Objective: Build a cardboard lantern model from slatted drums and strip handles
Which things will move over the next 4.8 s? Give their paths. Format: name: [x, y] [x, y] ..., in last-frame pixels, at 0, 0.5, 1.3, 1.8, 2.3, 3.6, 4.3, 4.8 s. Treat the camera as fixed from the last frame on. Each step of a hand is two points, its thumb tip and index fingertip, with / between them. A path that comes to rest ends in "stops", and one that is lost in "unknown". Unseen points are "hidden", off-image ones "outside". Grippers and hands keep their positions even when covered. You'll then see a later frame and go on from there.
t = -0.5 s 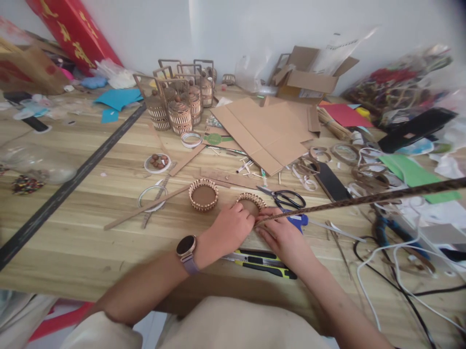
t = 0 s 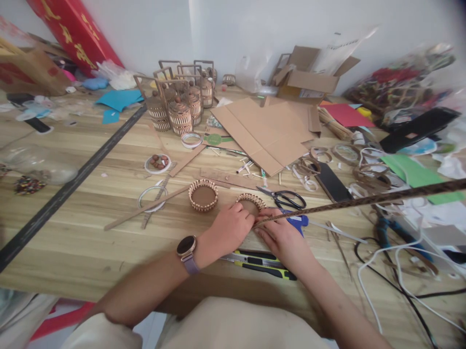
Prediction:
long cardboard strip: [349, 204] [353, 205] [356, 196] [359, 193] [357, 195] [350, 147] [346, 135] [363, 147]
slatted cardboard drum: [203, 196] [203, 196] [203, 196] [203, 196] [203, 196] [207, 186] [245, 198] [251, 200]
left hand: [248, 224]/[247, 226] [249, 223]/[247, 226] [249, 223]/[247, 225] [247, 226]/[251, 223] [238, 225]/[236, 236] [209, 198]/[212, 201] [241, 208]/[245, 210] [243, 209]/[247, 212]
right hand: [260, 227]/[252, 227] [259, 227]/[252, 227] [260, 227]/[253, 228] [259, 228]/[251, 224] [259, 226]/[252, 226] [255, 223]/[248, 211] [264, 222]/[259, 208] [268, 213]/[260, 194]

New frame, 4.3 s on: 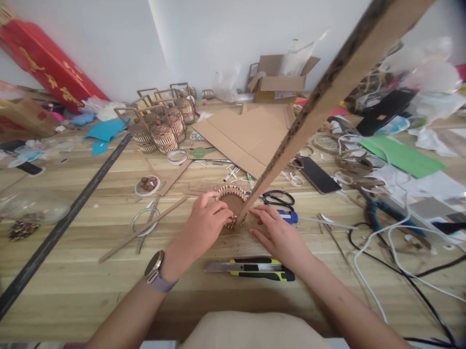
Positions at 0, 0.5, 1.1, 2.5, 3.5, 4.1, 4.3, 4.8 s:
long cardboard strip: [299, 136] [310, 146] [309, 144] [300, 163] stops
slatted cardboard drum: [232, 206] [237, 207] [238, 207] [217, 239] [224, 244] [223, 242] [223, 243] [219, 239]
blue hot glue gun: [288, 217] [288, 217] [288, 217] hidden [289, 265] [281, 263] [277, 259] [293, 269]
left hand: [228, 216]/[233, 218] [229, 217]/[235, 219] [229, 216]/[237, 216] [213, 239]/[212, 227] [237, 262]/[236, 256] [237, 256]/[236, 254] [236, 257]/[236, 256] [230, 254]/[229, 254]
right hand: [253, 227]/[247, 213] [254, 217]/[243, 200] [255, 215]/[246, 205] unknown

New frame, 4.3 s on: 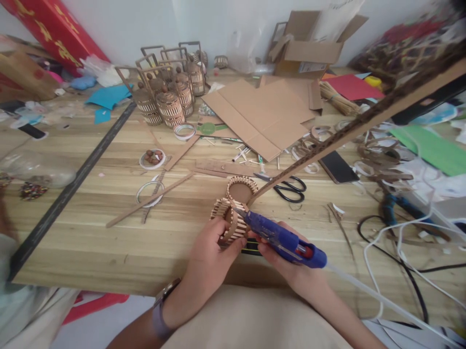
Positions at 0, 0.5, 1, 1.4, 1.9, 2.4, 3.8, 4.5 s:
blue hot glue gun: [285, 241] [304, 252] [307, 254] [305, 252] [305, 251] [306, 251] [313, 250] [312, 204]
left hand: [243, 235]/[241, 234] [237, 232]/[235, 232] [237, 232]/[231, 235] [236, 233]/[231, 236] [234, 234]/[228, 242] [235, 233]/[229, 242] [233, 237]/[232, 235] [231, 235]/[231, 236]
right hand: [257, 241]/[258, 242] [271, 254]/[270, 252] [293, 268]/[280, 266] [292, 264]/[283, 266] [293, 259]/[290, 270] [295, 258]/[293, 270] [296, 259]/[297, 267] [306, 205]/[304, 210]

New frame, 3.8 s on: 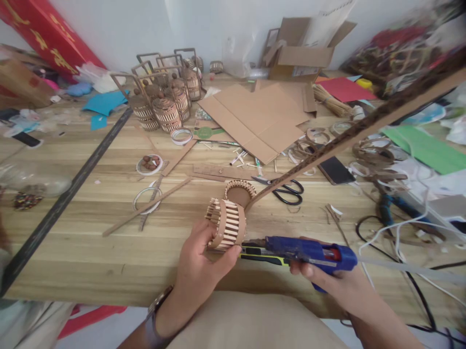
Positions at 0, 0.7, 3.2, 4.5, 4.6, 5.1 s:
long cardboard strip: [335, 144] [335, 144] [335, 144] [382, 126] [373, 118] [367, 127]
slatted cardboard drum: [240, 194] [240, 194] hidden hidden hidden [240, 206]
slatted cardboard drum: [226, 225] [229, 224] hidden [253, 188] stops
blue hot glue gun: [312, 255] [310, 206] [300, 199] [322, 202] stops
right hand: [296, 264]/[297, 272] [303, 208]/[302, 213] [296, 212]/[293, 218] [263, 201]/[253, 189] stops

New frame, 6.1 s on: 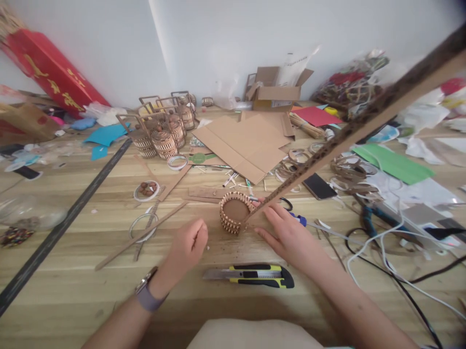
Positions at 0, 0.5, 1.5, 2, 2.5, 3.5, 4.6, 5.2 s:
long cardboard strip: [324, 157] [316, 148] [282, 143] [284, 145] [282, 146] [244, 168] [222, 196] [216, 200]
left hand: [204, 225]/[198, 243] [253, 229]/[267, 202] [249, 223]/[262, 218] [252, 216]/[261, 205] [248, 214]/[256, 210] [250, 209]/[249, 211] [194, 209]/[187, 224] [195, 207]/[189, 221]
right hand: [257, 226]/[251, 206] [262, 224]/[254, 211] [255, 213]/[236, 213] [250, 213]/[239, 210] [249, 213]/[239, 217] [244, 203]/[250, 214] [240, 232]/[231, 228] [240, 192]/[231, 191]

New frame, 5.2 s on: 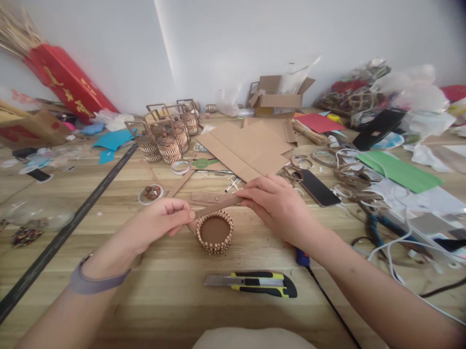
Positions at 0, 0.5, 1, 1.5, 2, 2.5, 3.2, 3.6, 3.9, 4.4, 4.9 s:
long cardboard strip: [218, 206] [214, 208] [210, 210] [212, 209] [215, 208] [212, 212] [232, 208] [210, 208] [208, 206] [198, 206] [193, 202]
slatted cardboard drum: [216, 247] [216, 247] [216, 247] [216, 247] [216, 247] [216, 247] [216, 247] [215, 242] [214, 239] [213, 234] [211, 234]
slatted cardboard drum: [215, 231] [215, 231] [215, 231] [215, 231] [215, 231] [215, 231] [215, 231] [213, 226] [210, 223] [209, 220] [207, 220]
yellow and black utility knife: [254, 283] [254, 283] [254, 283] [254, 283] [254, 283] [254, 283] [254, 283] [254, 283] [254, 283] [254, 283] [243, 281]
left hand: [198, 212]/[192, 225] [240, 201]/[235, 208] [241, 204]/[231, 208] [244, 203]/[229, 209] [247, 201]/[228, 212] [240, 205]/[224, 212] [232, 193]/[223, 204] [230, 236]/[224, 236] [226, 231]/[225, 230] [204, 236]/[204, 237] [200, 236]/[202, 236]
right hand: [242, 198]/[234, 197] [241, 199]/[234, 197] [236, 201]/[232, 200] [237, 203]/[232, 203] [236, 206]/[235, 204] [234, 211]/[233, 207] [235, 212]/[236, 209] [232, 214]/[234, 210] [229, 221]/[231, 215] [244, 233]/[245, 235] [246, 275]/[241, 282]

